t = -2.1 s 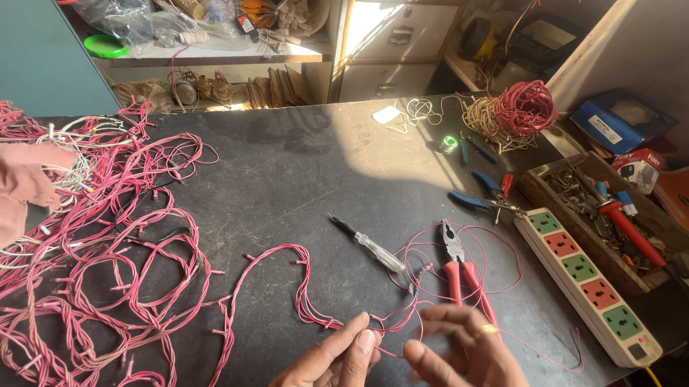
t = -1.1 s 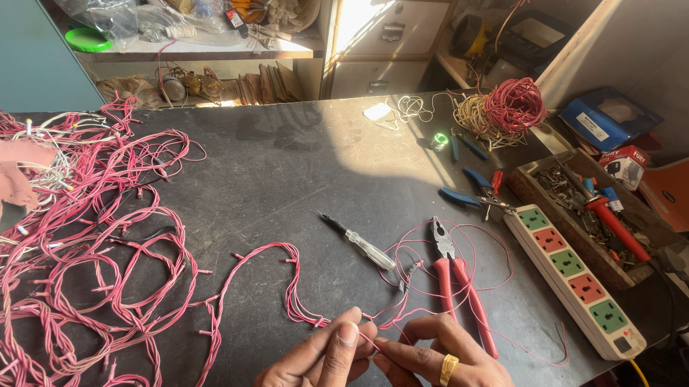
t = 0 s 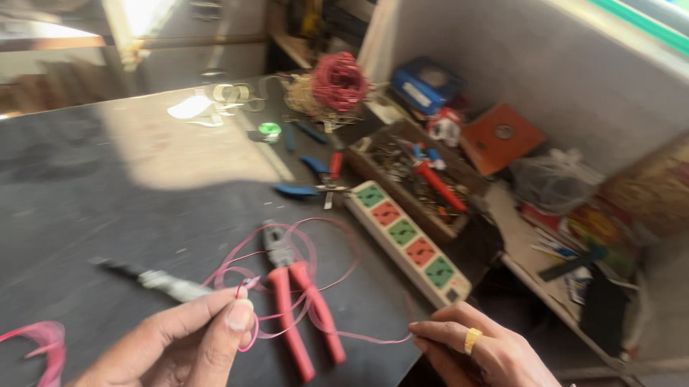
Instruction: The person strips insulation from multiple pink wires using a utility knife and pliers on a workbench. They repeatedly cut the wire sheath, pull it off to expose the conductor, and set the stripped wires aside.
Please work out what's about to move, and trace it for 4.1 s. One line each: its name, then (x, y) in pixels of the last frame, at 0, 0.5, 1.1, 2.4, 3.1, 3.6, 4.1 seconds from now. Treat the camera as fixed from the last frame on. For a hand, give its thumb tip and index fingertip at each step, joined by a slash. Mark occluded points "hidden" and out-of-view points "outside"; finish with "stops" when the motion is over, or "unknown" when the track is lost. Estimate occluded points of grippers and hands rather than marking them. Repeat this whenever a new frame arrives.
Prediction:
thin pink lead wire: (371, 340) (418, 332) (487, 307) (496, 308) (498, 293) (513, 307) (514, 305)
thin pink lead wire: (334, 224) (350, 222) (280, 261) (327, 240) (277, 263) (268, 263) (268, 262)
left hand: (233, 310)/(228, 302) (396, 271)/(387, 253) (463, 221)/(454, 220) (449, 239)/(451, 228) (457, 226)/(466, 221) (458, 218)/(466, 215) (452, 228)/(461, 222)
right hand: (420, 344)/(416, 331) (473, 338)/(459, 325) (551, 283)/(550, 264) (568, 295)/(565, 279) (544, 273)/(543, 257) (543, 274)/(538, 256) (537, 269)/(536, 251)

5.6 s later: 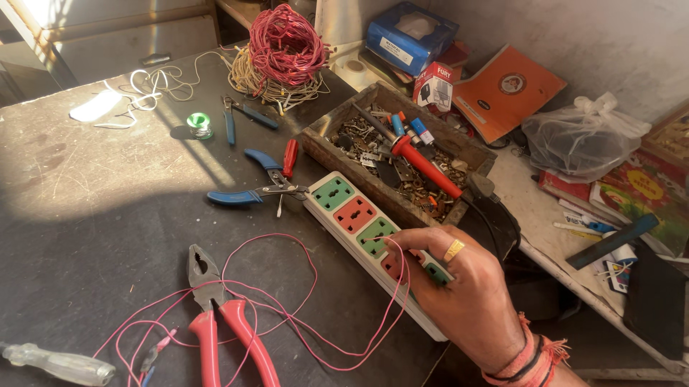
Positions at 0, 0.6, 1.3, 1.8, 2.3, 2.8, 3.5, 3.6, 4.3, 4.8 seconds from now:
clear-handled tester screwdriver: (41, 360) (41, 360) (41, 360) (118, 216) (127, 365) (148, 366) (144, 366) (142, 368) stops
thin pink lead wire: (390, 312) (280, 375) stops
left hand: (220, 344)/(218, 316) (227, 384)/(219, 364) outside outside outside outside outside outside outside outside
right hand: (399, 258)/(397, 240) (409, 275)/(409, 234) (192, 302)/(219, 273) (160, 240)/(186, 206) (247, 246)/(187, 284) (230, 272)/(202, 321) (211, 281)/(179, 332) (209, 283)/(177, 332) (206, 286)/(173, 335) (203, 284)/(171, 335)

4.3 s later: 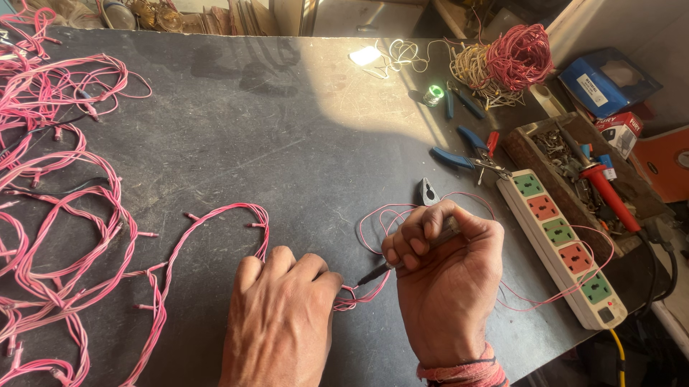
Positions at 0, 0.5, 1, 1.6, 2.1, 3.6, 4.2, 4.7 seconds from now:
clear-handled tester screwdriver: (413, 249) (414, 246) (413, 247) (409, 242) (413, 249) (332, 264) (341, 259) (348, 255)
twisted pink string-light wire: (264, 214) (263, 211) (262, 210) (248, 212) (272, 223) (252, 232) (256, 228) (259, 224)
left hand: (327, 290)/(329, 288) (328, 289)/(329, 284) (325, 290)/(326, 287) (317, 284)/(325, 274) (288, 273)/(285, 263) (288, 330)/(278, 323) (286, 339)/(279, 323) (285, 331)/(276, 315)
right hand: (467, 213)/(437, 237) (466, 211)/(436, 237) (462, 210)/(433, 237) (471, 211)/(439, 234) (461, 213)/(439, 233) (402, 207)/(372, 240) (398, 208)/(368, 239) (404, 206)/(375, 233)

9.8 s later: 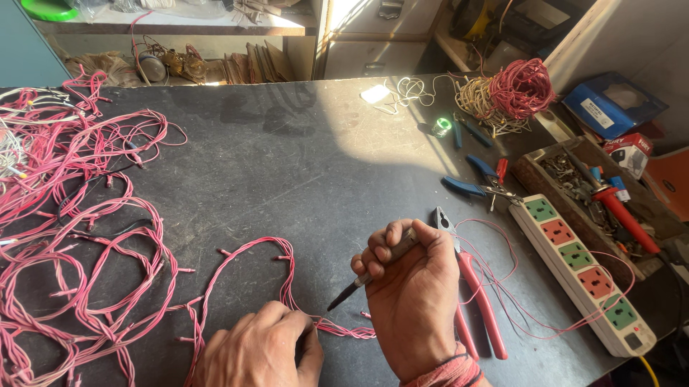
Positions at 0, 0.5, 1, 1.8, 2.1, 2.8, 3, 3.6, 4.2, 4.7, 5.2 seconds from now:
clear-handled tester screwdriver: (376, 270) (377, 269) (384, 264) (273, 283) (318, 266) (417, 228) (421, 224) (422, 220) (439, 218) (429, 218) (413, 226)
twisted pink string-light wire: (289, 247) (291, 247) (288, 250) (229, 274) (230, 294) (326, 252) (331, 248) (333, 245) (356, 239) (339, 242) (307, 259)
left hand: (309, 353)/(298, 342) (310, 350)/(300, 334) (306, 347)/(298, 328) (145, 302)/(124, 286) (141, 317)/(124, 311) (221, 330)/(206, 295) (226, 346)/(210, 323) (303, 383)/(292, 366) (45, 309)/(4, 260) (61, 349)/outside outside
right hand: (420, 224)/(396, 245) (422, 224)/(396, 243) (439, 214)/(411, 234) (259, 287)/(245, 272) (264, 268)/(247, 268) (378, 229)/(386, 229) (382, 225)/(392, 226) (389, 224)/(389, 220) (410, 225)/(412, 220) (400, 226)/(407, 222) (383, 233)/(390, 226)

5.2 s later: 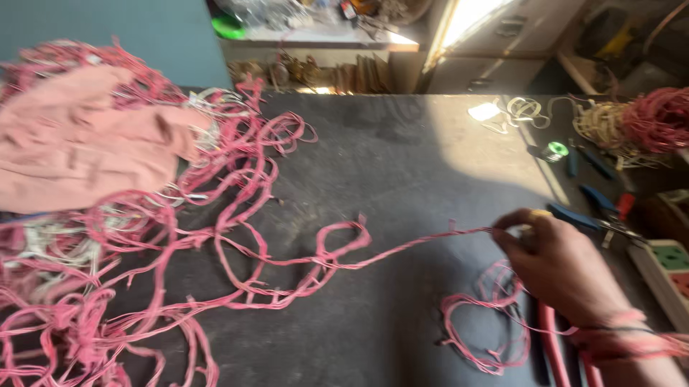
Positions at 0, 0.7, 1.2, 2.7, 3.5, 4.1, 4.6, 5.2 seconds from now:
clear-handled tester screwdriver: (527, 233) (500, 239) (431, 269) (455, 246) stops
twisted pink string-light wire: (431, 239) (419, 258) (396, 284) stops
left hand: (185, 216)/(151, 190) (378, 279)/(374, 282) (378, 280)/(376, 267) (370, 274)/(372, 268) (376, 276)/(377, 272) (381, 282)/(373, 285) (381, 284)/(372, 287) (378, 288)/(372, 279)
right hand: (496, 234)/(502, 230) (464, 250)/(469, 244) (422, 274)/(407, 266) (509, 213)/(485, 233) (506, 214)/(478, 232) (506, 213)/(478, 233) (509, 214)/(479, 234) (503, 215)/(470, 233)

